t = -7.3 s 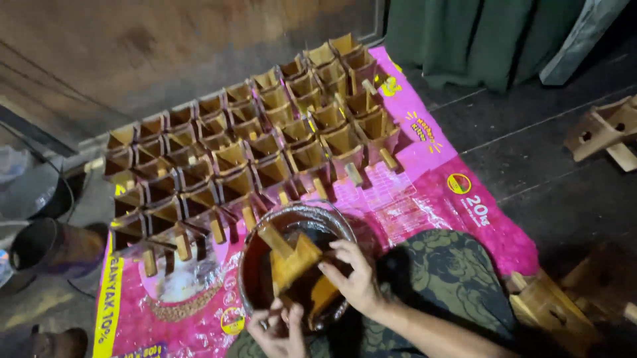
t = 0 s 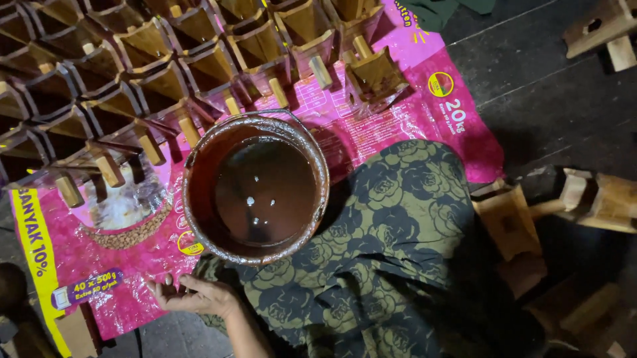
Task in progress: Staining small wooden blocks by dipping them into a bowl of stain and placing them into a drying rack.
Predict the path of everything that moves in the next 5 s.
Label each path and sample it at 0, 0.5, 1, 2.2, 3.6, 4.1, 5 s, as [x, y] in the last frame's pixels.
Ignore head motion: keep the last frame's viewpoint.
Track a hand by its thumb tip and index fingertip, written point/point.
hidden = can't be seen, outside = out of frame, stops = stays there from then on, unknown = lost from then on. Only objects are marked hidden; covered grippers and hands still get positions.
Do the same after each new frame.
wooden box-shaped block with peg handle: hidden hidden [472, 76] [256, 189] [260, 190] [251, 200] [249, 206]

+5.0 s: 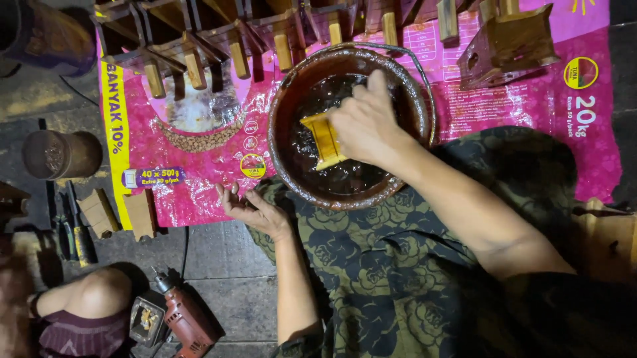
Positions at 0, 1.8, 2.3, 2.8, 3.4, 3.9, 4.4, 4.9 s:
wooden box-shaped block with peg handle: [324, 140] [328, 88] [323, 86] [330, 100] [338, 116] [345, 114] [344, 112] [349, 116]
left hand: [247, 190]/[224, 190] [313, 111]/[287, 102] [311, 111]/[282, 108] [315, 121]/[278, 120] [328, 129]/[289, 134] [325, 125]/[285, 129] [325, 138]/[279, 139] [330, 142]/[285, 142]

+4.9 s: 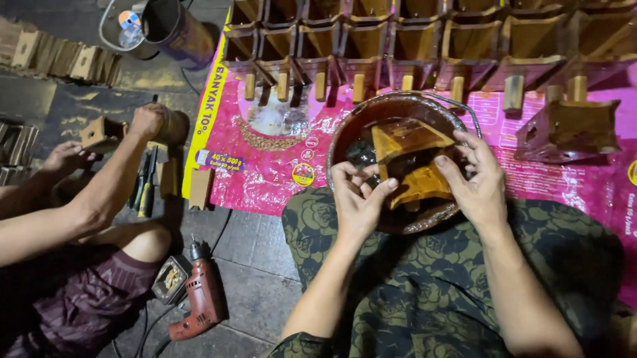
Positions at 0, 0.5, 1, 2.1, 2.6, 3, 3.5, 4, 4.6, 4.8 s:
wooden box-shaped block with peg handle: [415, 164] [412, 161] [421, 163] [422, 174] [419, 156] [417, 161] [417, 149] [409, 171] [421, 163] [430, 163]
left hand: [393, 181]/[356, 171] [388, 178]/[350, 168] [396, 184]/[361, 166] [395, 192]/[368, 177] [397, 191]/[369, 175] [396, 192]/[366, 179] [405, 200]/[371, 190] [387, 198]/[360, 188] [403, 198]/[371, 182] [410, 192]/[375, 170]
right hand: [437, 160]/[454, 133] [436, 151]/[453, 122] [445, 153]/[474, 131] [447, 167]/[475, 153] [445, 170]/[468, 164] [445, 169]/[476, 155] [447, 174]/[476, 162] [437, 171]/[463, 160] [450, 171]/[480, 161] [461, 168]/[484, 154]

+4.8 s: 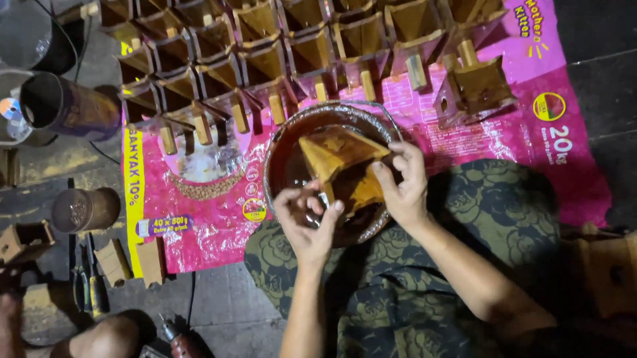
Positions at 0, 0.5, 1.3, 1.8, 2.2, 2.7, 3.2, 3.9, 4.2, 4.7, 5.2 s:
wooden box-shaped block with peg handle: [347, 169] [347, 173] [347, 168] [345, 165] [345, 167] [346, 169] [350, 184] [358, 184] [352, 182] [376, 168] [446, 96]
left hand: [339, 202]/[299, 192] [351, 191]/[316, 165] [335, 186]/[292, 151] [354, 209]/[306, 198] [339, 200]/[300, 195] [327, 198]/[289, 184] [331, 206]/[296, 196] [343, 211]/[306, 197] [341, 213]/[305, 200] [339, 206]/[297, 186] [296, 218]/[260, 215]
right hand: [377, 164]/[393, 145] [358, 168]/[342, 137] [360, 146]/[334, 124] [365, 152]/[384, 109] [362, 156]/[382, 115] [368, 157]/[392, 115] [368, 172]/[394, 140] [383, 178]/[410, 152] [384, 186]/[411, 159] [414, 155]/[442, 138] [478, 82]/[503, 62]

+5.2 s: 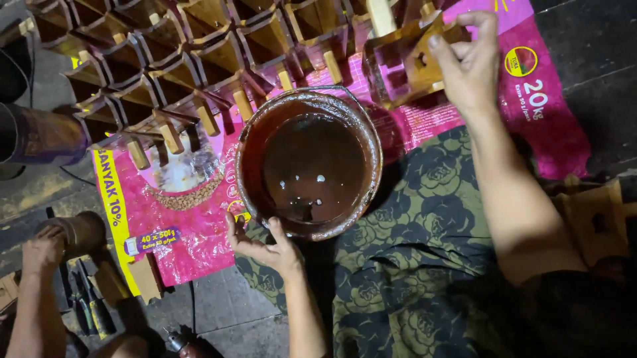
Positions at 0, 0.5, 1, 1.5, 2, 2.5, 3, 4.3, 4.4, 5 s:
wooden box-shaped block with peg handle: [408, 65] [378, 84] [376, 82] [385, 80] stops
round brown stain bucket with wire handle: [309, 164] [309, 164] [309, 164] [305, 167] [314, 167] [311, 164] [318, 174] [312, 165] [312, 166] [317, 170]
left hand: [272, 218]/[234, 221] [278, 217]/[238, 218] [278, 217]/[237, 219] [280, 215]/[235, 223] [275, 211]/[239, 215] [279, 204]/[240, 206] [255, 205]/[239, 202] [247, 200]/[232, 196] [248, 195]/[232, 196] [255, 197]/[237, 204]
right hand: [440, 44]/[463, 18] [399, 67]/[418, 49] [391, 68]/[402, 52] [392, 117]/[394, 104] [376, 113]/[370, 120] [389, 105]/[387, 105] [382, 121]/[380, 123] [365, 124]/[377, 135] [366, 127]/[377, 137] [377, 131]/[376, 132]

